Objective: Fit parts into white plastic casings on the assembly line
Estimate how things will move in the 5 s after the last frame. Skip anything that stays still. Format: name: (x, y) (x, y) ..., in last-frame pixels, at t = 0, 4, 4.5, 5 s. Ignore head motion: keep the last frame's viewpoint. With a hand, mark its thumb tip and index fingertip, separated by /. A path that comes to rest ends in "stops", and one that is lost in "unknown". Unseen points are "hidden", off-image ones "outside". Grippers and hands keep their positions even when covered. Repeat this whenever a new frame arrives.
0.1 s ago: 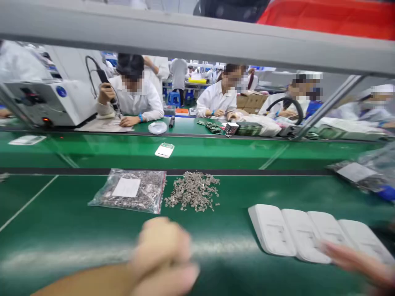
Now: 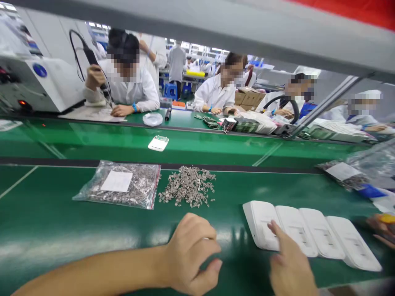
white plastic casing: (296, 229) (114, 280) (63, 258) (56, 241)
white plastic casing: (322, 233) hidden (233, 239) (217, 249)

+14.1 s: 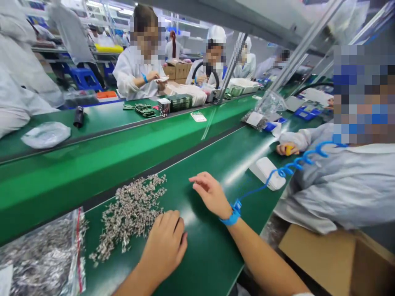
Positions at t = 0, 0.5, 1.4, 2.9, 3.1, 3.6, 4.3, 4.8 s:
white plastic casing: (267, 173) (257, 166) (169, 222) (183, 240) (184, 239) (183, 237) (179, 241) (178, 241)
left hand: (181, 232)/(183, 222) (182, 228)/(184, 221) (200, 260)/(189, 236) (198, 263)/(193, 258) (198, 261)/(193, 255) (197, 257)/(194, 254) (198, 261)/(194, 256) (199, 259)/(195, 250)
right hand: (194, 184)/(187, 180) (257, 168)/(253, 169) (196, 206)/(192, 207) (181, 232)/(182, 227) (191, 235)/(182, 234) (190, 234)/(184, 233) (182, 227)/(181, 224) (181, 228)/(181, 226)

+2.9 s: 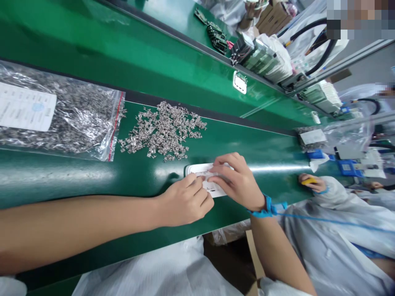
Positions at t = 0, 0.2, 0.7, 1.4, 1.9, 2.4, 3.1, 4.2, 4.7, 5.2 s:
white plastic casing: (207, 179) (206, 179) (206, 177) (203, 177) (203, 177) (204, 177) (69, 224) hidden hidden hidden
left hand: (207, 201)/(203, 195) (205, 200)/(204, 194) (205, 196)/(204, 193) (208, 200)/(204, 195) (207, 199)/(206, 192) (208, 198)/(205, 192) (9, 280)/(39, 251) (200, 137)/(202, 137) (214, 138)/(214, 142) (219, 140)/(220, 144)
right hand: (209, 173)/(208, 170) (212, 180)/(205, 175) (212, 179)/(205, 175) (207, 170)/(206, 168) (206, 170)/(206, 169) (210, 171)/(206, 169) unknown

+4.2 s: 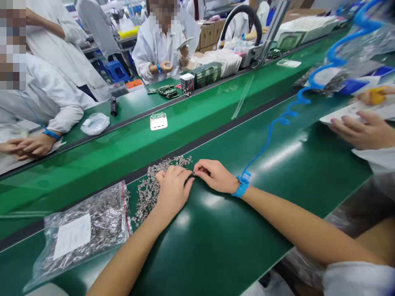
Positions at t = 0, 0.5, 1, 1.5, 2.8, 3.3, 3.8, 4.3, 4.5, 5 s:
left hand: (190, 177)/(192, 175) (195, 176)/(197, 179) (197, 178)/(200, 179) (192, 175)/(195, 181) (194, 174)/(188, 185) (191, 178)/(199, 178) (192, 185)/(197, 182) (194, 176)/(192, 185) (196, 175)/(193, 185) (196, 183)/(198, 190)
right hand: (197, 171)/(197, 173) (198, 176)/(194, 178) (199, 174)/(199, 176) (201, 176)/(194, 177) (194, 185)/(198, 189) (199, 171)/(200, 180) (199, 170)/(199, 180) (193, 188)/(198, 197) (195, 187)/(199, 196) (198, 172)/(203, 186)

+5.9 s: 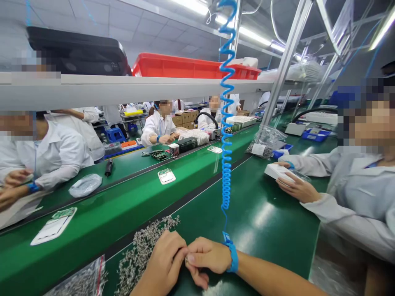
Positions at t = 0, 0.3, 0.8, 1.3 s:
right hand: (189, 258)/(195, 271) (189, 252)/(196, 267) (190, 252)/(199, 263) (186, 237)/(192, 252)

